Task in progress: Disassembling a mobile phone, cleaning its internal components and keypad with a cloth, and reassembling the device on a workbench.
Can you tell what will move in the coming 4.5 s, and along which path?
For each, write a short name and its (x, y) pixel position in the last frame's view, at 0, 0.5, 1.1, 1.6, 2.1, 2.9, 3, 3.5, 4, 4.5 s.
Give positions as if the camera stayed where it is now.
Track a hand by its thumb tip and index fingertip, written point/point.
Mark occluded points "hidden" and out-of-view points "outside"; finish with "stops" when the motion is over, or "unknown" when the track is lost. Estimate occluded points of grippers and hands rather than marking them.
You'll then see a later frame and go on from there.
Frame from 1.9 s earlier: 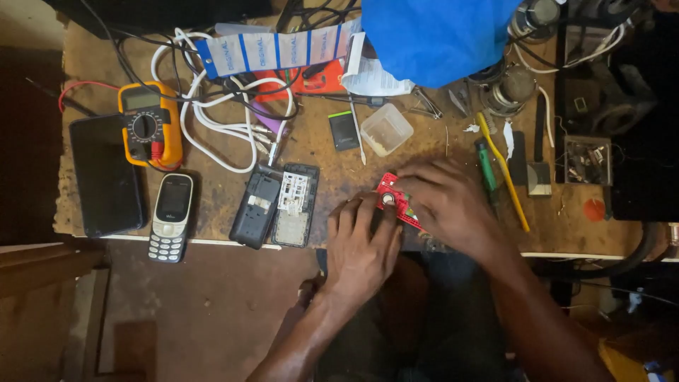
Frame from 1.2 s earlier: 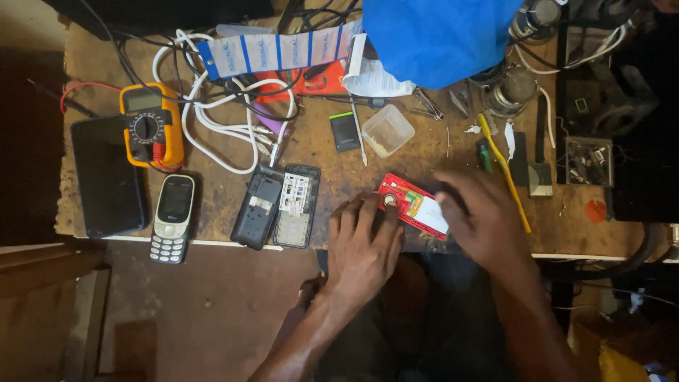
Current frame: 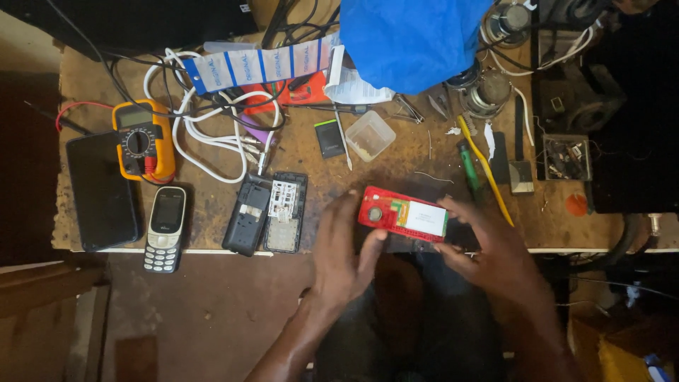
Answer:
opened red mobile phone with green circuit board and screen: (403, 214) (402, 249) (400, 241) (400, 238) (396, 236) (407, 265) (408, 265) (411, 268) (406, 269) (403, 270)
left hand: (381, 231)/(361, 195) (379, 234)/(405, 234) (383, 242)/(399, 232) (381, 239)/(401, 223) (373, 228)/(395, 220) (404, 251)/(424, 246) (405, 253)/(422, 250) (408, 253)/(427, 247) (409, 253)/(415, 250) (405, 249)/(413, 250)
right hand: (440, 252)/(442, 202) (456, 248)/(421, 210) (415, 242)/(429, 208) (410, 241)/(427, 210) (386, 285)/(392, 272) (420, 262)/(422, 245) (420, 262)/(421, 246) (423, 260)/(422, 250) (417, 263)/(418, 253) (417, 261)/(415, 249)

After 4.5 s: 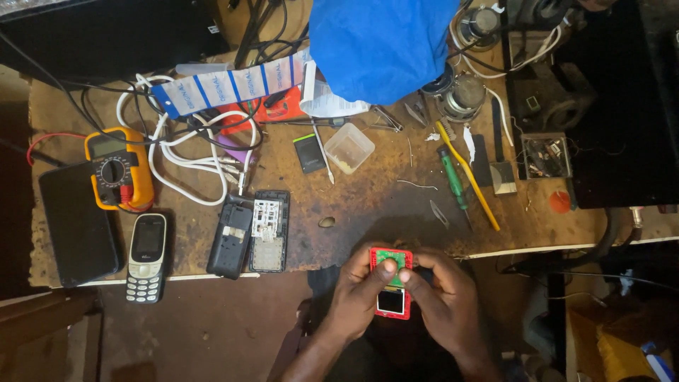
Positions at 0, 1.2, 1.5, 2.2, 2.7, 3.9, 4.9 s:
left hand: (391, 261)/(400, 261) (394, 263)/(399, 250) (392, 262)/(397, 247) (403, 268)/(406, 255) (395, 266)/(405, 252) (394, 266)/(413, 256) (391, 267)/(410, 261)
right hand: (405, 272)/(402, 259) (413, 273)/(403, 255) (417, 272)/(405, 257) (408, 274)/(403, 261) (407, 274)/(408, 266) (417, 269)/(415, 260) (426, 263)/(428, 254)

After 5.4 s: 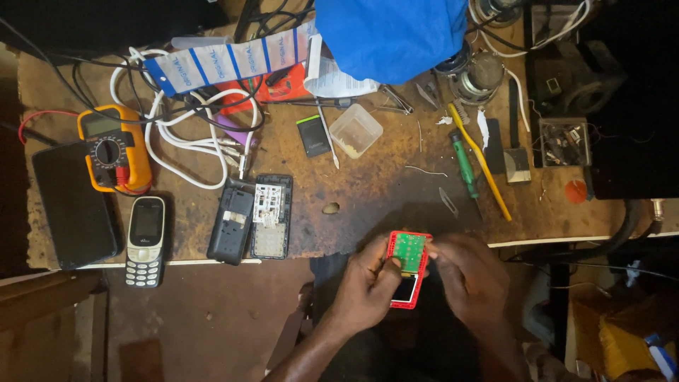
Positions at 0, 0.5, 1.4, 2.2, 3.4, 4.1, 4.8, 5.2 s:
opened red mobile phone with green circuit board and screen: (406, 268) (404, 269) (393, 280) (372, 293) (388, 270) (395, 274) (393, 273) (385, 283)
left hand: (400, 257)/(428, 246) (396, 255)/(420, 241) (385, 244)/(399, 260) (366, 250)/(397, 302) (380, 239)/(391, 260) (397, 253)/(408, 251) (389, 251)/(404, 249) (357, 243)/(376, 273)
right hand: (444, 251)/(429, 247) (437, 251)/(425, 243) (407, 273)/(408, 263) (424, 283)/(416, 270) (392, 282)/(391, 265) (407, 268)/(404, 264) (408, 265)/(400, 256) (393, 288)/(402, 281)

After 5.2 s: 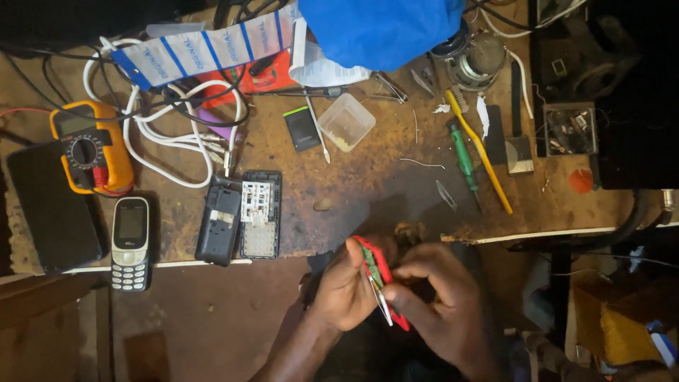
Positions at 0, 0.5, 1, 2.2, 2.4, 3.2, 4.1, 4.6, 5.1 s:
left hand: (350, 241)/(370, 272) (343, 247)/(371, 288) (347, 246)/(370, 290) (389, 256)/(397, 246) (397, 257)/(403, 253) (395, 257)/(404, 249) (385, 262)/(397, 256) (391, 267)/(399, 267) (390, 269)/(400, 269)
right hand: (387, 288)/(397, 280) (371, 310)/(386, 292) (371, 310)/(386, 293) (403, 272)/(406, 267) (419, 260)/(418, 249) (406, 269)/(411, 247) (397, 283)/(406, 268) (398, 281)/(406, 274) (400, 282)/(404, 277)

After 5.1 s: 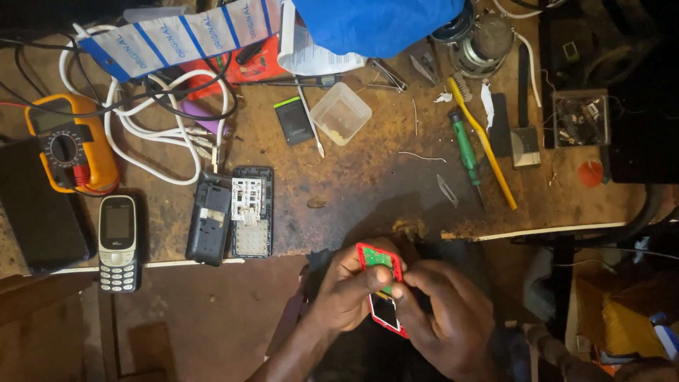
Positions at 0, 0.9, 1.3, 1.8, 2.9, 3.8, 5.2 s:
left hand: (387, 271)/(398, 270) (376, 264)/(398, 262) (379, 283)/(399, 278) (396, 266)/(411, 256) (396, 261)/(405, 246) (393, 261)/(403, 249) (396, 263)/(410, 256)
right hand: (397, 285)/(402, 279) (392, 290)/(402, 276) (393, 296)/(404, 279) (420, 274)/(421, 258) (413, 268)/(414, 261) (414, 264)/(419, 254) (419, 262)/(417, 262)

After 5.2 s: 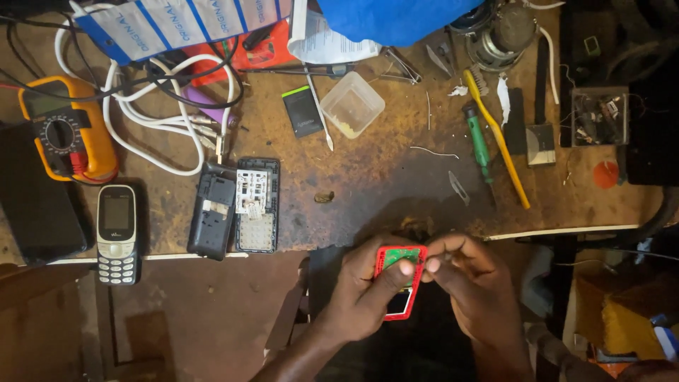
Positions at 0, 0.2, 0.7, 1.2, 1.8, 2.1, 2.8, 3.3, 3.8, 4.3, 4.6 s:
opened red mobile phone with green circuit board and screen: (398, 281) (400, 277) (399, 282) (402, 271) (398, 266) (400, 267) (396, 278) (392, 280) (390, 284) (393, 282) (392, 272)
left hand: (409, 263)/(421, 255) (411, 264)/(420, 252) (405, 263)/(418, 256) (401, 265)/(416, 244) (396, 258)/(411, 239) (400, 261)/(415, 241) (394, 251)/(417, 248) (389, 245)/(411, 252) (386, 246)/(407, 248) (391, 246)/(409, 249) (389, 243)/(403, 252)
right hand: (429, 262)/(426, 261) (425, 261)/(426, 255) (424, 261)/(426, 255) (422, 255)/(424, 247) (415, 259)/(426, 249) (425, 253)/(422, 251) (425, 259)/(425, 257) (421, 265)/(422, 251) (438, 259)/(441, 252) (436, 242)/(437, 235) (412, 256)/(417, 243)

